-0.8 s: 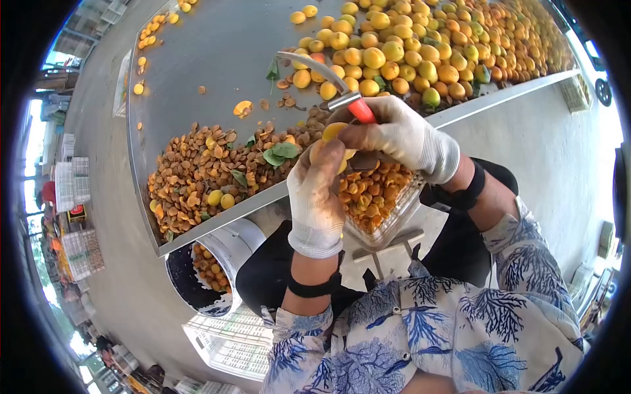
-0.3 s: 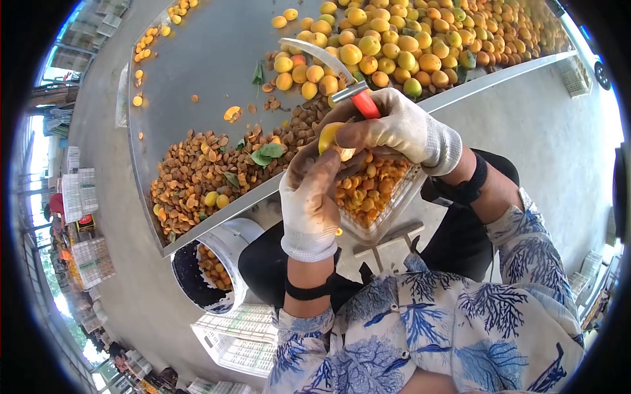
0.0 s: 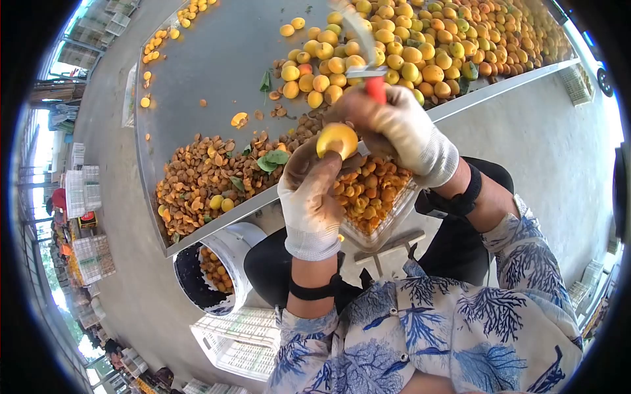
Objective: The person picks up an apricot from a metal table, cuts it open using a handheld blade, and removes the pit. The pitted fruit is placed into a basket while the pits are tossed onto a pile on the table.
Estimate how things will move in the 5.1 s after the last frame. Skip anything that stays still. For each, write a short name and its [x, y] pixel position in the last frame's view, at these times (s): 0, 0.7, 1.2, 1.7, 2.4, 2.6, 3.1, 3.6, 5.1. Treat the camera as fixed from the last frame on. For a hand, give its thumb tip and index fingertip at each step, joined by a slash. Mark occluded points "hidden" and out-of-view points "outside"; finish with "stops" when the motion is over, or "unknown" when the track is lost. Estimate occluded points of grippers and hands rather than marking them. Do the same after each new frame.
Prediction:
red-handled curved knife: [373, 77] [421, 41] [389, 48] [369, 49] [368, 51] [380, 50] [333, 90] [369, 80] [350, 115]
cut yellow apricot: [337, 141] [339, 121] [341, 130] [337, 134] [332, 133] [310, 126] [310, 130] [282, 122] [279, 127]
left hand: [330, 161]/[327, 139] [334, 131]/[333, 119] [335, 137]/[336, 133] [333, 141]/[334, 137] [326, 140]/[330, 135] [307, 136]/[311, 124] [297, 136]/[308, 129] [275, 133]/[276, 115] [282, 133]/[271, 122]
right hand: [346, 97]/[344, 115] [410, 24]/[388, 88] [373, 39]/[365, 105] [345, 51]/[352, 105] [324, 61]/[327, 95] [332, 53]/[329, 74] [317, 125]/[329, 117] [310, 95]/[312, 89] [300, 119]/[299, 108]

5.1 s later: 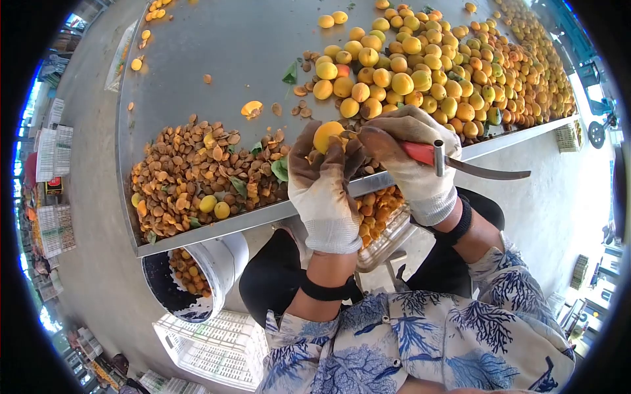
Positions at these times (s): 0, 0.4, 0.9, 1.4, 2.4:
red-handled curved knife: [434, 157] [427, 124] [424, 116] [424, 114] [439, 86]
cut yellow apricot: [328, 138] [327, 143] [334, 154] [337, 159] [345, 157]
left hand: [334, 147]/[316, 128] [336, 151]/[321, 133] [322, 147]/[320, 140] [318, 148]/[330, 151] [317, 141]/[335, 141]
right hand: [371, 140]/[373, 127] [371, 116]/[367, 122] [381, 105]/[375, 115] [378, 109]/[373, 124] [409, 88]/[399, 120]

